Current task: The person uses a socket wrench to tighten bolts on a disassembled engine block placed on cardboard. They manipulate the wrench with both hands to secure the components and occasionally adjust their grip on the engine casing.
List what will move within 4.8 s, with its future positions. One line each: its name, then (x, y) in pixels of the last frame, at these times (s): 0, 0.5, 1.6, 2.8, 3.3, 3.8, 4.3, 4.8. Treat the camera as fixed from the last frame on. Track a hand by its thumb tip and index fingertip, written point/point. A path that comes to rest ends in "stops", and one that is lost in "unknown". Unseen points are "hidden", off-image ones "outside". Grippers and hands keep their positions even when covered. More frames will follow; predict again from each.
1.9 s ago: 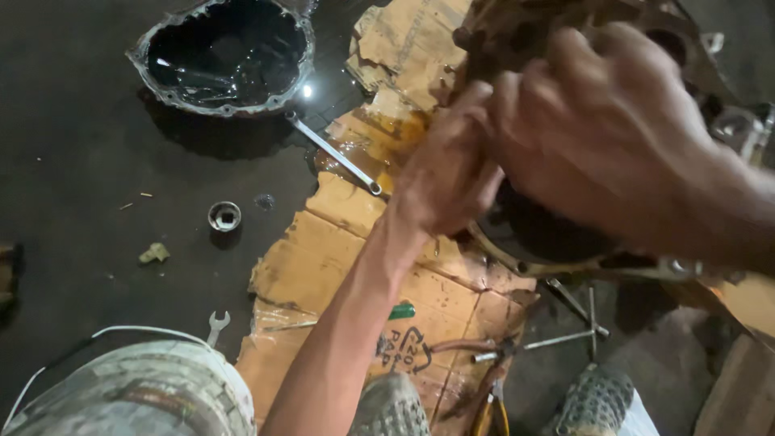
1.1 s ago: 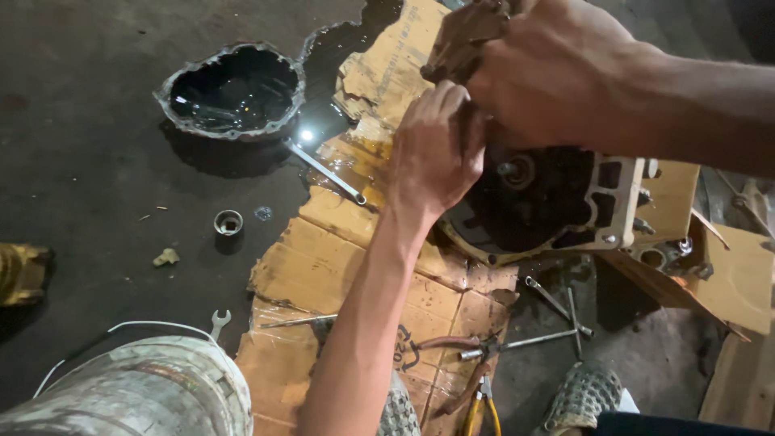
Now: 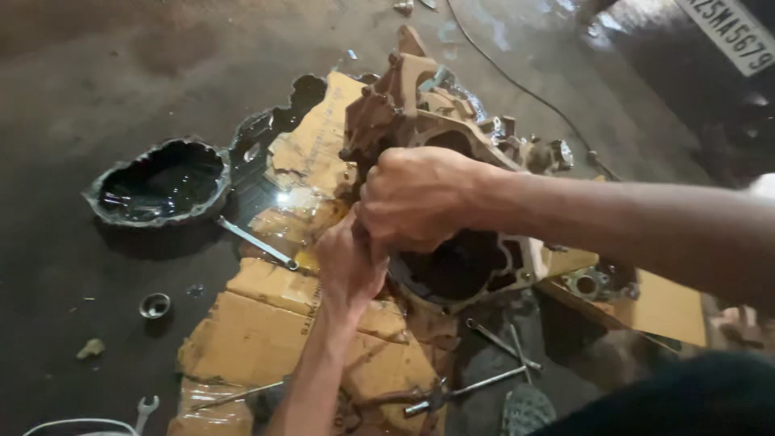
T-handle socket wrench with black grip: (378, 230) (408, 199) (381, 202) (396, 215) (400, 219) (443, 211) (435, 220) (434, 226)
left hand: (397, 212)/(380, 199) (409, 200)/(392, 220) (387, 201)/(378, 187) (410, 206)/(401, 217) (417, 213)/(402, 218) (440, 204)/(433, 200) (411, 188)/(418, 220) (412, 196)/(419, 222)
right hand: (399, 223)/(423, 212) (416, 98)/(403, 100) (388, 208)/(425, 187) (435, 203)/(428, 184) (419, 224)/(406, 194) (417, 232)/(391, 221) (416, 224)/(392, 232) (421, 229)/(411, 235)

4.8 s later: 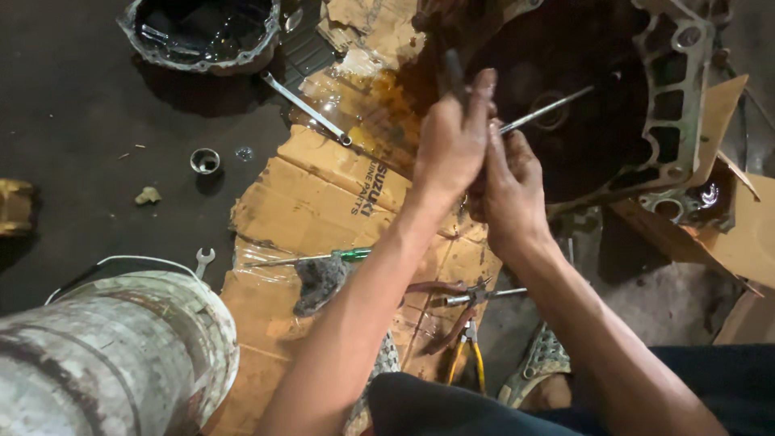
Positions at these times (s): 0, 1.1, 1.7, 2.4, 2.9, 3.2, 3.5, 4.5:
T-handle socket wrench with black grip: (515, 124) (502, 162) (491, 164) (477, 170) (474, 170) (467, 170) (468, 171) (462, 176)
left hand: (495, 76)/(494, 114) (490, 186)/(447, 178) (454, 185)/(438, 185) (492, 188)/(429, 176) (420, 199)/(406, 182) (407, 175)/(404, 174) (399, 179)/(402, 171) (389, 188)/(398, 179)
right hand: (495, 126)/(480, 130) (438, 194)/(450, 229) (426, 198)/(434, 232) (404, 236)/(405, 251) (408, 212)/(407, 244) (405, 212)/(395, 238) (413, 196)/(399, 224) (410, 182)/(398, 225)

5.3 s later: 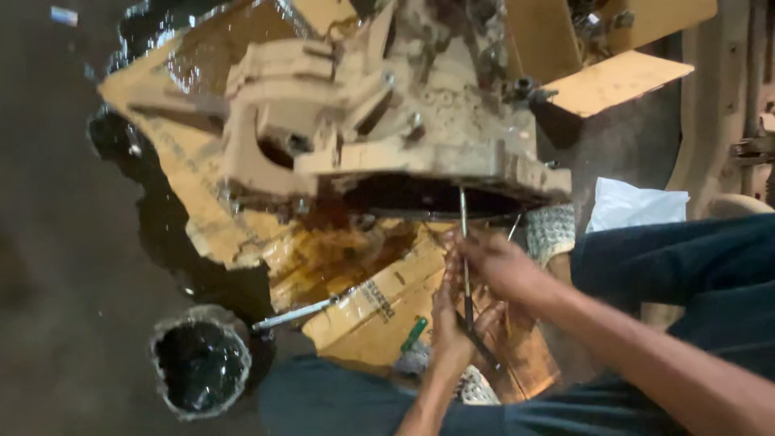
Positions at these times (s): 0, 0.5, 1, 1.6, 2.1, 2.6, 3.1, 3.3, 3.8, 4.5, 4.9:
T-handle socket wrench with black grip: (466, 266) (438, 265) (439, 266) (431, 309) (427, 304) (431, 310) (423, 303) (419, 312) (424, 302) (426, 312) (438, 327)
left hand: (486, 297)/(459, 276) (411, 301)/(463, 287) (433, 323)/(454, 303) (413, 370)/(456, 360) (420, 388)/(446, 373) (431, 389)/(443, 360) (434, 369)/(439, 360) (433, 395)/(418, 382) (429, 388)/(429, 365) (455, 388)/(417, 401) outside/(435, 429)
right hand: (464, 252)/(459, 246) (428, 206)/(426, 220) (431, 185)/(438, 197) (431, 229)/(453, 247) (427, 204)/(443, 223) (432, 212)/(444, 234) (431, 200)/(437, 220) (428, 198)/(435, 219) (437, 186)/(447, 214) (441, 186)/(451, 218) (445, 175)/(456, 208)

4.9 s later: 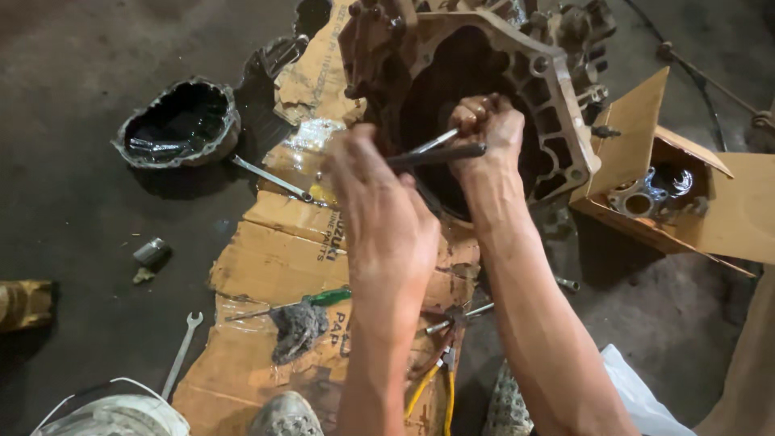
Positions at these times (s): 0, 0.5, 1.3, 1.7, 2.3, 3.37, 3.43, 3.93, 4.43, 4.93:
T-handle socket wrench with black grip: (436, 142) (439, 143) (440, 163) (444, 153) (456, 162) (446, 162) (442, 163) (464, 162) (451, 159) (452, 170)
left hand: (394, 142)/(381, 153) (409, 155)/(407, 157) (398, 159)/(401, 171) (421, 165)/(423, 166) (401, 171)/(431, 221) (416, 177)/(423, 182) (420, 179)/(427, 175) (464, 173)/(454, 207) (424, 163)/(448, 181) (434, 176)/(425, 176)
right hand: (498, 91)/(496, 107) (490, 102)/(485, 113) (490, 111)/(499, 127) (491, 108)/(503, 133) (492, 116)/(501, 140) (460, 207)/(461, 191) (455, 212)/(457, 194) (459, 217)/(469, 204) (474, 175)/(469, 182) (504, 132)/(507, 153)

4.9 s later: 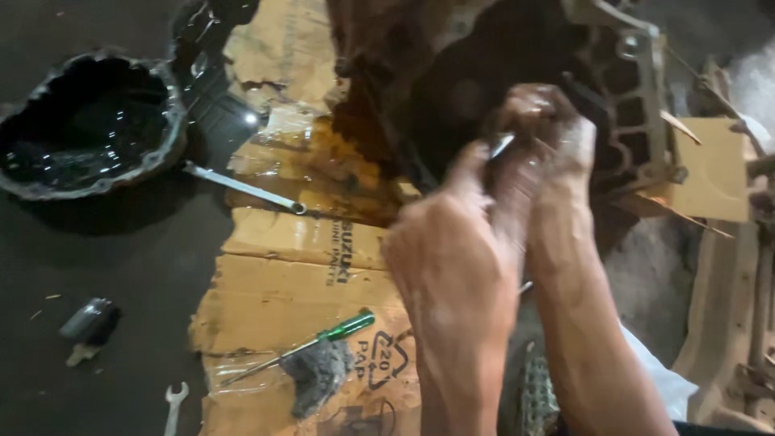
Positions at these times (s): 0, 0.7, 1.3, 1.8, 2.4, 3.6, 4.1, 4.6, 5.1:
T-handle socket wrench with black grip: (501, 145) (509, 136) (465, 147) (453, 161) (491, 128) (458, 152) (462, 158) (428, 183) (404, 174)
left hand: (525, 165)/(482, 158) (566, 163)/(510, 104) (438, 193)/(453, 112) (440, 156)/(398, 122) (484, 163)/(436, 126) (429, 163)/(448, 222) (443, 162)/(449, 179) (360, 199)/(388, 213) (295, 227)/(323, 238)
right hand: (549, 92)/(555, 120) (539, 119)/(541, 133) (526, 83)/(537, 107) (528, 78)/(516, 106) (520, 66)/(525, 97) (532, 75)/(525, 104) (536, 78)/(528, 106) (522, 108)/(501, 111) (536, 87)/(517, 84)

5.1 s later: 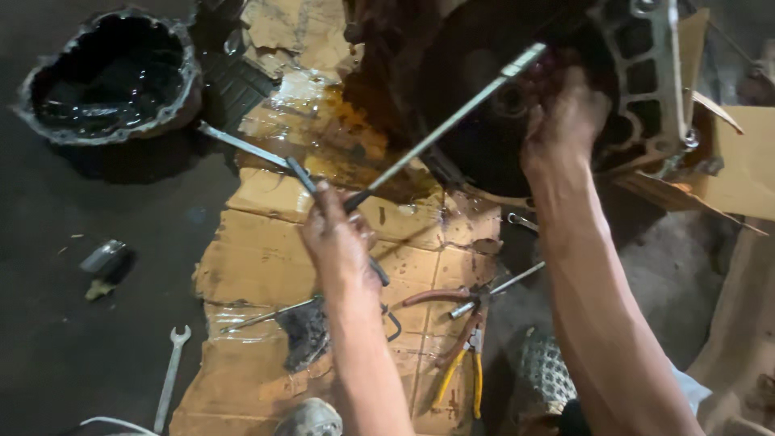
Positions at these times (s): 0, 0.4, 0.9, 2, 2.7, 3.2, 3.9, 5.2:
T-handle socket wrench with black grip: (426, 143) (419, 151) (417, 159) (412, 162) (418, 158) (423, 155) (470, 84) (478, 46)
long steel bolt: hidden hidden hidden (554, 49) outside hidden hidden hidden
left hand: (321, 188)/(346, 200) (316, 195)/(338, 213) (307, 199)/(333, 216) (306, 190)/(330, 207) unknown
right hand: (570, 57)/(551, 53) (589, 51)/(593, 44) (585, 50)/(589, 39) (553, 82)/(539, 77) outside outside (500, 39)/(482, 50) (513, 28)/(492, 41)

